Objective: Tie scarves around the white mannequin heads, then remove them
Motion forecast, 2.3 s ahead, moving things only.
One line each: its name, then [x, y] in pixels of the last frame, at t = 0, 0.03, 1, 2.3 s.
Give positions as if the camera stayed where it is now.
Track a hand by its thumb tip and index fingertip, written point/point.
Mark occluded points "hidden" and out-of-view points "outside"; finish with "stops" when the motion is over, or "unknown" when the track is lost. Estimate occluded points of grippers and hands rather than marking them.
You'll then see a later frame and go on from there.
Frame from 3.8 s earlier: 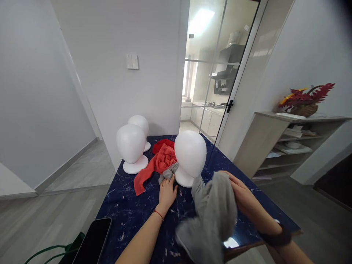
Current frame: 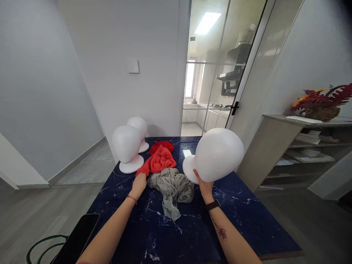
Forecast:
gray scarf: [172, 188] [172, 188] [172, 188] [163, 184]
white mannequin head: [216, 155] [217, 155] hidden [114, 177]
left hand: [144, 178]/[147, 178] [147, 175]/[150, 176] [123, 220]/[108, 203] [150, 217]/[154, 202]

